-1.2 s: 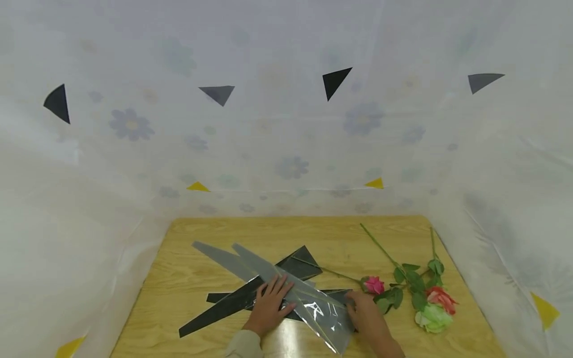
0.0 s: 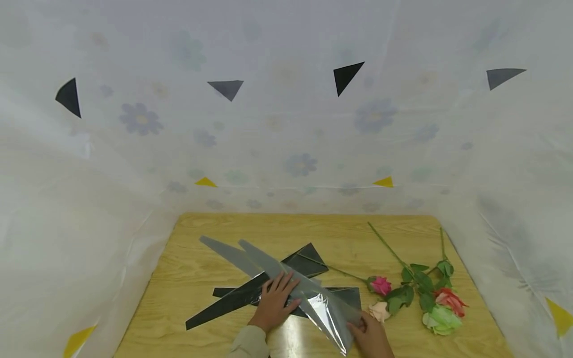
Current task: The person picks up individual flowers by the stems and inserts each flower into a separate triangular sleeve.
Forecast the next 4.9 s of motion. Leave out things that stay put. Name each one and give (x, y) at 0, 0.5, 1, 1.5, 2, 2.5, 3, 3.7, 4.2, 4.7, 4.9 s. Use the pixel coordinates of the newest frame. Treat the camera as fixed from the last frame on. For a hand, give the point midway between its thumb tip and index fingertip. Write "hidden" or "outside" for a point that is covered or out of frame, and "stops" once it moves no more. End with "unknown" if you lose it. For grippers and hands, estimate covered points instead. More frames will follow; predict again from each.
gray translucent triangular sleeve: (308, 297) (309, 294) (312, 295) (316, 298) (302, 314) (290, 320) (289, 323) (286, 325) (280, 312) stops
left hand: (301, 290) (304, 294) (313, 297) (316, 295) (300, 308) (297, 315) (314, 326) (315, 326) (300, 308) (306, 311) (305, 309)
right hand: (352, 321) (358, 313) (357, 314) (371, 319) (365, 320) (344, 323) (335, 333) (334, 319) (335, 312) (336, 307) (337, 301)

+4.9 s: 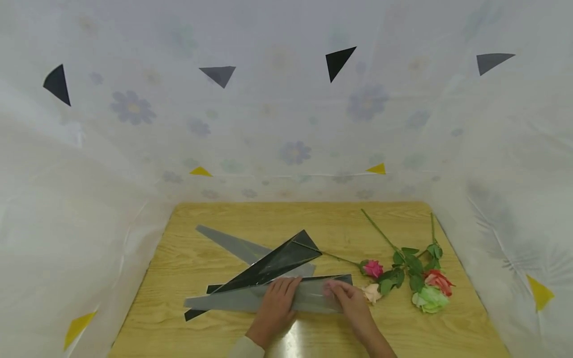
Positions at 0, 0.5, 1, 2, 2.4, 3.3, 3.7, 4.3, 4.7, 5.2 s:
gray translucent triangular sleeve: (275, 298) (271, 298) (264, 296) (257, 296) (253, 295) (245, 287) (252, 289) (260, 291) stops
pink rose: (350, 263) (350, 263) (350, 263) (350, 260) (350, 260) (379, 266) (359, 272) (344, 279) (330, 282) (324, 281)
left hand: (300, 292) (297, 292) (290, 289) (282, 288) (277, 287) (271, 278) (279, 282) (289, 286) (293, 286) (293, 284)
right hand: (330, 284) (330, 282) (352, 271) (351, 262) (351, 262) (374, 271) (354, 279) (341, 289) (333, 291) (331, 291)

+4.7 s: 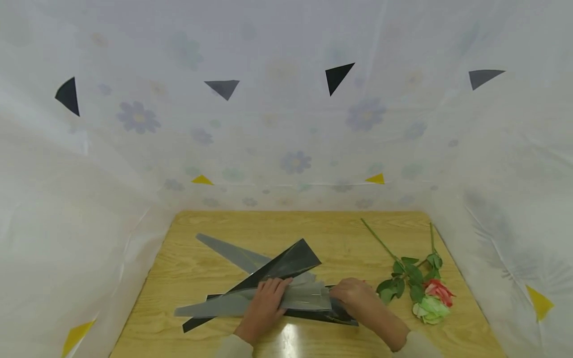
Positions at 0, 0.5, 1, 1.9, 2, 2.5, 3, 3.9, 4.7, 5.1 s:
pink rose: (331, 290) (326, 289) (328, 282) (321, 288) (321, 288) (318, 291) (314, 292) (306, 294) (300, 299) (299, 302)
right hand: (334, 300) (332, 300) (347, 271) (353, 279) (352, 277) (346, 284) (342, 284) (336, 289) (330, 299) (328, 302)

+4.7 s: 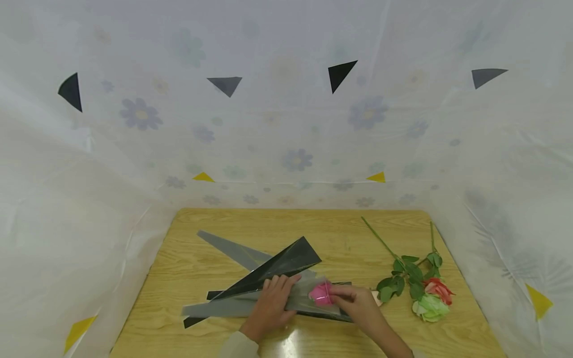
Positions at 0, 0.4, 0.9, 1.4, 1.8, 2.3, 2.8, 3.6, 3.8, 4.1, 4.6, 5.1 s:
gray translucent triangular sleeve: (270, 303) (274, 303) (277, 300) (279, 301) (280, 302) (274, 298) (253, 290) (234, 289) (229, 292) stops
pink rose: (301, 296) (300, 299) (299, 302) (297, 304) (297, 306) (292, 299) (271, 287) (252, 278) (248, 277) stops
black triangular sleeve: (304, 313) (304, 313) (304, 313) (304, 313) (304, 313) (304, 313) (304, 313) (304, 313) (304, 313) (304, 313) (304, 313) (298, 297)
left hand: (300, 292) (303, 294) (307, 298) (313, 301) (315, 302) (307, 294) (288, 282) (267, 273) (264, 271) (266, 270) (272, 271) (301, 293)
right hand: (331, 296) (329, 299) (326, 307) (324, 308) (321, 309) (332, 300) (344, 301) (353, 309) (350, 307) stops

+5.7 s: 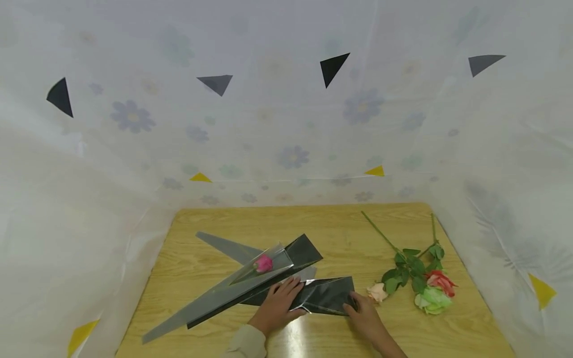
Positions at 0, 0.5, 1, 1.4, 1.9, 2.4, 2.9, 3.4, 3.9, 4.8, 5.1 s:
black triangular sleeve: (296, 295) (294, 296) (292, 299) (294, 297) (292, 295) (290, 303) (296, 310) (301, 315) (296, 314) (296, 313) (298, 306)
right hand: (350, 298) (356, 293) (352, 293) (350, 291) (349, 293) (352, 292) (351, 291) (349, 294) (352, 287) (354, 287) (368, 281)

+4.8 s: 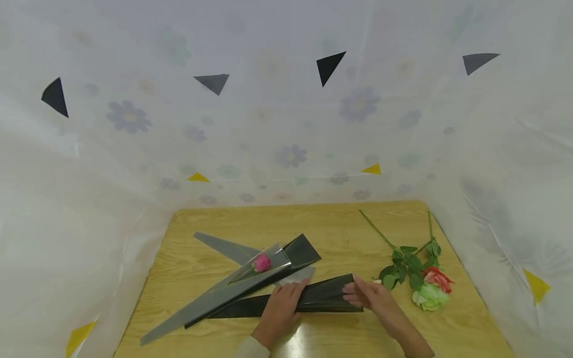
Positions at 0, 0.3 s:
right hand: (353, 285) (366, 279)

